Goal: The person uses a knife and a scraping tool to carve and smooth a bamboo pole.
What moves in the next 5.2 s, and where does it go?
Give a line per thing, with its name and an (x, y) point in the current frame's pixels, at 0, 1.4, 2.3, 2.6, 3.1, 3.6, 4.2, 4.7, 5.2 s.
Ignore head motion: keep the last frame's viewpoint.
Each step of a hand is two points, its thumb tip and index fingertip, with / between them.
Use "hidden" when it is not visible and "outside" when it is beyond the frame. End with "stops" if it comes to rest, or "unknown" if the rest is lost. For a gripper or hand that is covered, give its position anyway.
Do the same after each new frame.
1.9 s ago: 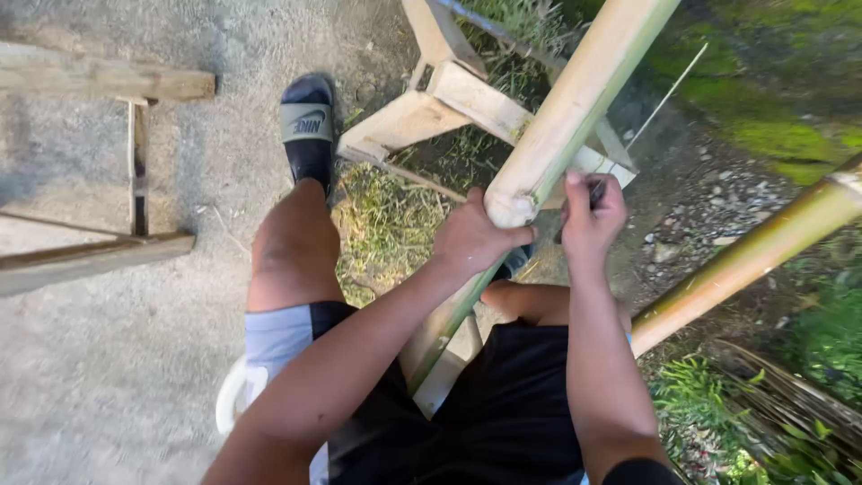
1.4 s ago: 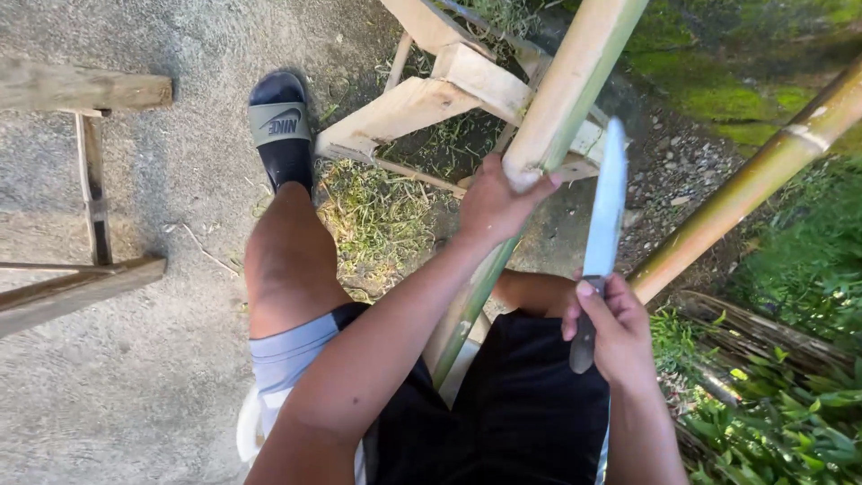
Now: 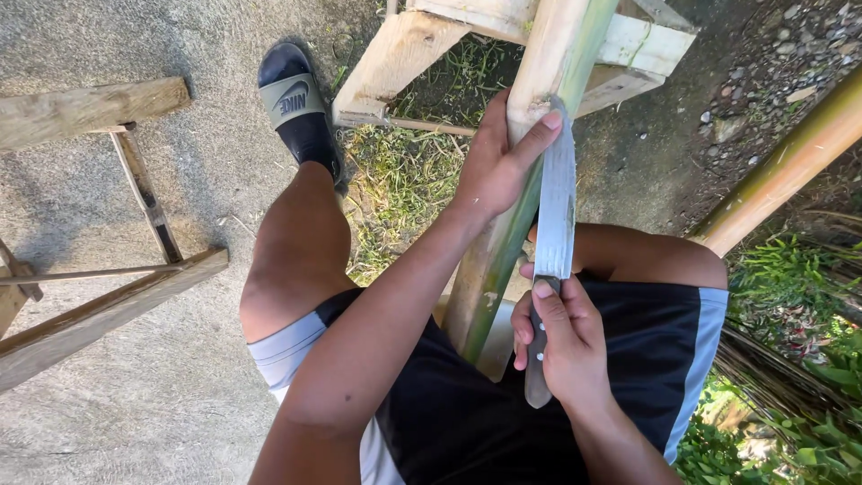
knife with dark wooden handle: (554, 251) (538, 227) (531, 242) (531, 233) (532, 214) (534, 227) (529, 236) (524, 232) (532, 219)
partly shaved green bamboo pole: (533, 115) (526, 108) (518, 110) (521, 105) (520, 98) (521, 103) (521, 103) (521, 106) (517, 96)
left hand: (557, 116)/(529, 89) (555, 99)/(531, 89) (542, 106)/(518, 89) (544, 103)/(520, 89) (544, 95)/(524, 94) (545, 94)/(525, 86) (544, 100)/(523, 89) (544, 104)/(526, 91) (538, 96)/(522, 95)
right hand: (544, 284)/(521, 272) (542, 290)/(499, 281) (539, 298)/(495, 298) (533, 291)/(490, 289) (535, 273)/(490, 269) (536, 290)/(492, 285) (533, 297)/(489, 294) (524, 295)/(483, 289) (536, 280)/(491, 276)

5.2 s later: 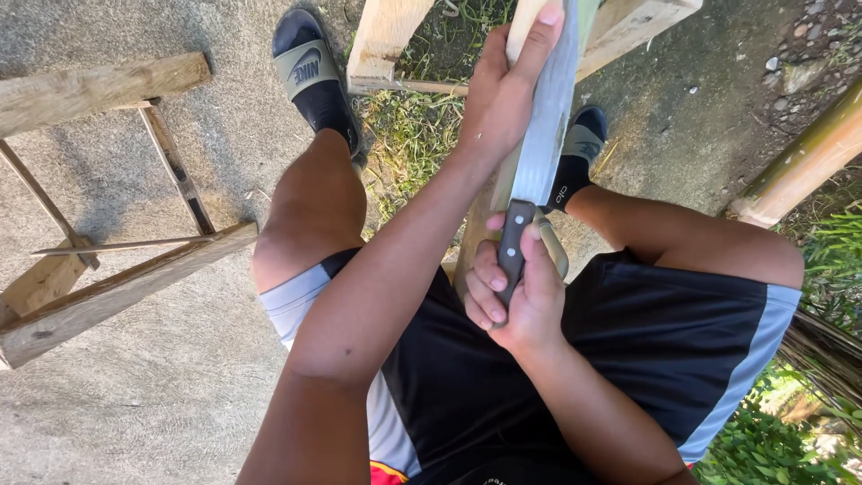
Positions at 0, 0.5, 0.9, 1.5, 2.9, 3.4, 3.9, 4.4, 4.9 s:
knife with dark wooden handle: (536, 162) (526, 171) (528, 163) (528, 166) (543, 157) (546, 151) (548, 156) (549, 149) (552, 133)
partly shaved green bamboo pole: (523, 32) (521, 38) (522, 32) (518, 36) (522, 32) (520, 26) (522, 17) (516, 19) (518, 13)
left hand: (541, 26)/(533, 33) (541, 30)/(532, 25) (545, 20)/(533, 16) (537, 23)/(517, 23) (540, 24)/(521, 14) (544, 4)/(521, 7) outside/(524, 9) outside/(524, 19) outside/(523, 24)
right hand: (542, 228)/(494, 227) (525, 242)/(482, 236) (525, 234)/(482, 230) (529, 236)/(485, 232) (548, 227)/(500, 226) (555, 223)/(508, 222) (558, 224)/(508, 227) (562, 218)/(510, 221) (563, 200)/(510, 201)

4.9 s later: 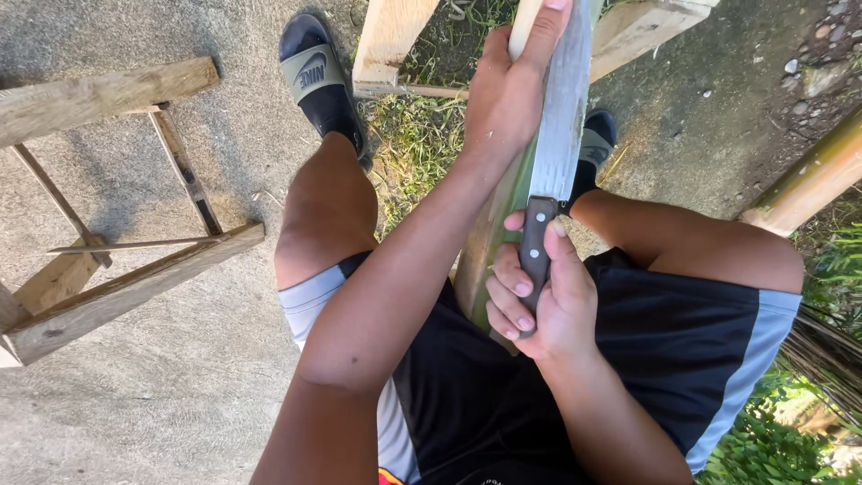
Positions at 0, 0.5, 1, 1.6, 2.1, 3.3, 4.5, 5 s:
knife with dark wooden handle: (556, 159) (559, 158) (557, 151) (554, 163) (567, 138) (666, 47) (582, 63) outside
partly shaved green bamboo pole: (524, 30) (526, 28) (522, 23) (523, 31) (525, 23) (548, 59) (554, 23) (551, 58)
left hand: outside/(530, 38) outside/(528, 41) outside/(529, 46) (552, 6)/(527, 39) outside/(529, 44) (579, 73)/(493, 29) (592, 112)/(498, 75) (594, 100)/(500, 72)
right hand: (567, 226)/(513, 226) (568, 229)/(515, 227) (568, 224)/(513, 221) (568, 235)/(509, 234) (578, 211)/(519, 209) (654, 138)/(674, 139) (610, 88)/(680, 80) (667, 28)/(712, 44)

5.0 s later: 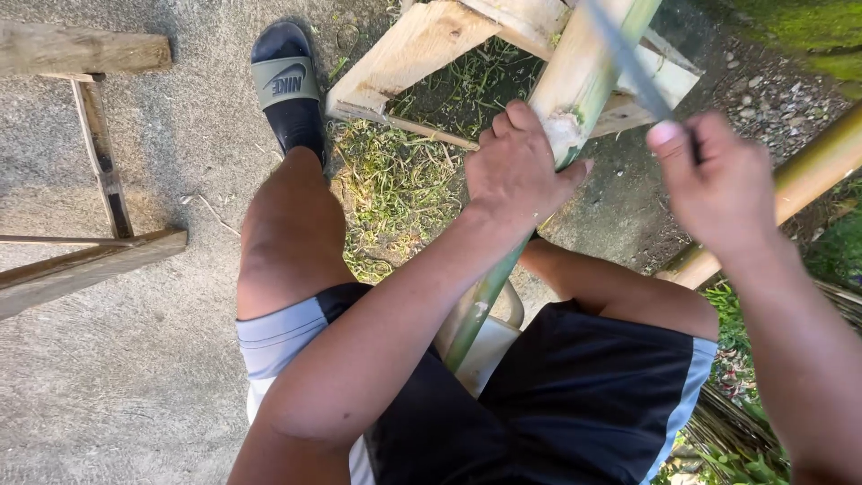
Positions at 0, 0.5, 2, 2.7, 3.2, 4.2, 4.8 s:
knife with dark wooden handle: (646, 89) (563, 199) (533, 245) (545, 243) (548, 235) (558, 216) (563, 215)
partly shaved green bamboo pole: (560, 127) (574, 111) (554, 110) (555, 109) (556, 105) (554, 96) (559, 93)
left hand: (590, 169)/(511, 127) (565, 152)/(504, 100) (556, 125)/(507, 86) (568, 121)/(510, 88) (572, 115)/(516, 83) (579, 103)/(519, 82) (588, 97)/(522, 79)
right hand: (656, 129)/(677, 148) (567, 249)/(559, 258) (526, 289)/(505, 268) (539, 282)/(518, 266) (539, 276)/(518, 259) (546, 260)/(526, 246) (554, 258)/(531, 244)

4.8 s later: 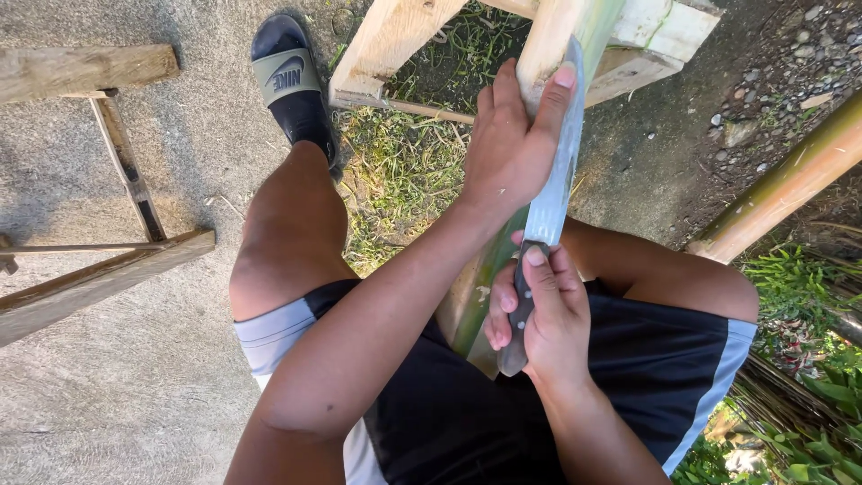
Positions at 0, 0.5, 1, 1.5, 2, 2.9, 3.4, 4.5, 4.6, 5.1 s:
knife with dark wooden handle: (548, 207) (552, 214) (559, 203) (561, 196) (557, 210) (554, 215) (563, 190) (568, 184) (567, 196) (566, 178)
partly shaved green bamboo pole: (540, 73) (538, 72) (539, 67) (538, 60) (536, 69) (539, 72) (539, 59) (542, 51) stops
left hand: (568, 76)/(503, 60) (564, 81)/(494, 60) (567, 66)/(490, 54) (564, 62)/(491, 52) (560, 74)/(489, 62) (566, 73)/(495, 61) (566, 54)/(495, 46) (574, 41)/(498, 35) (572, 49)/(496, 41) (575, 30)/(500, 30)
right hand: (540, 255)/(515, 240) (542, 262)/(519, 247) (550, 252)/(527, 235) (552, 246)/(527, 228) (550, 259)/(526, 242) (543, 264)/(522, 245) (553, 242)/(530, 225) (554, 236)/(533, 219) (557, 246)/(533, 225) (550, 226)/(531, 211)

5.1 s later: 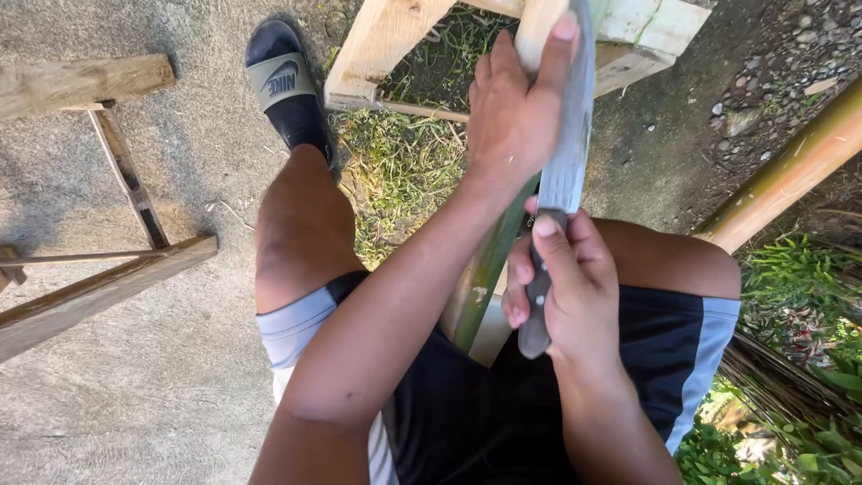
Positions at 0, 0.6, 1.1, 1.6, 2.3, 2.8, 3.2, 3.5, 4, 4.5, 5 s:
knife with dark wooden handle: (563, 175) (569, 194) (686, 173) (744, 201) (575, 121) (542, 98) (652, 63) (637, 54) (543, 96) (534, 99) (536, 68)
partly shaved green bamboo pole: (535, 48) (541, 49) (567, 54) (552, 23) (520, 98) (524, 118) (523, 100) (527, 102) (517, 91) (521, 106) (520, 92)
left hand: (567, 28)/(494, 30) (571, 38)/(496, 34) (575, 64)/(504, 5) (580, 171)/(565, 140) (535, 115)/(473, 71) (554, 144)/(484, 91) (557, 137)/(474, 70) (552, 145)/(477, 71) (520, 105)/(475, 70) (515, 111)/(480, 68) (500, 87)/(486, 65)
right hand: (548, 223)/(530, 208) (557, 245)/(534, 221) (659, 258)/(628, 220) (685, 239)/(675, 219) (573, 175)/(608, 161) (551, 133)/(627, 128) (645, 101)/(636, 123) (633, 99)/(636, 119) (541, 136)/(586, 140) (533, 132)/(584, 151) (535, 101)/(570, 125)

